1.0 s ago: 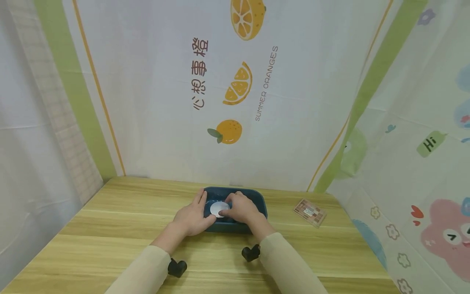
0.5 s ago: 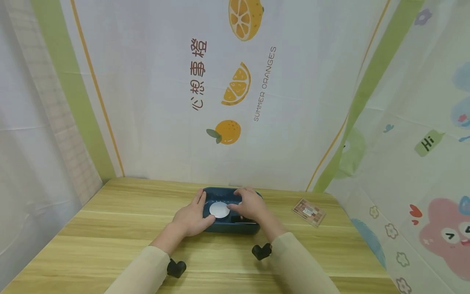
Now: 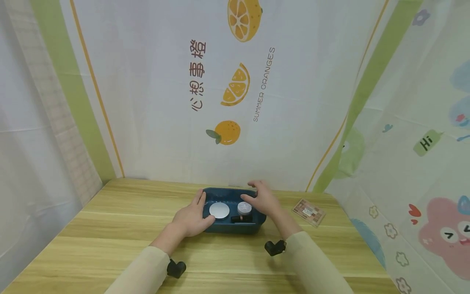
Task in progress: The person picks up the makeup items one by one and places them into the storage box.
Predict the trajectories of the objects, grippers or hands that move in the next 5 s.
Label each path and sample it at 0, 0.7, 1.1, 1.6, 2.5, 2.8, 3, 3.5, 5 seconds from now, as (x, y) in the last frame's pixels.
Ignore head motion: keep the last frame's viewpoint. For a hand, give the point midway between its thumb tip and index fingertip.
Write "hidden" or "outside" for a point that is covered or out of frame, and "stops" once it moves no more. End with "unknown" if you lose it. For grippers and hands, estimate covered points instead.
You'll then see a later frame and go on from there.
clear eyeshadow palette: (309, 212) (309, 212) (309, 212) (309, 212) (307, 211) (306, 211) (306, 212) (305, 212) (298, 210)
right hand: (241, 191) (262, 193) (277, 198) (293, 202) (304, 210) (305, 211) (305, 211) (304, 211) (300, 212)

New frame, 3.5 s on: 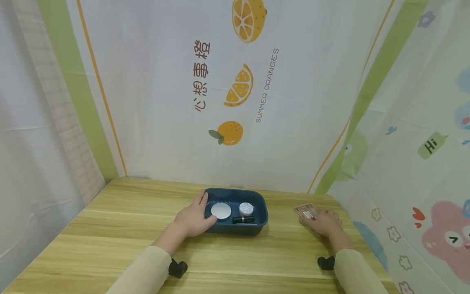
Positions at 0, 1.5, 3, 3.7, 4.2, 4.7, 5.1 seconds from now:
clear eyeshadow palette: (308, 213) (301, 211) (282, 201) (270, 200) (261, 200) (249, 204) (241, 207)
right hand: (306, 213) (302, 214) (282, 203) (272, 202) (264, 202) (250, 205) (241, 208)

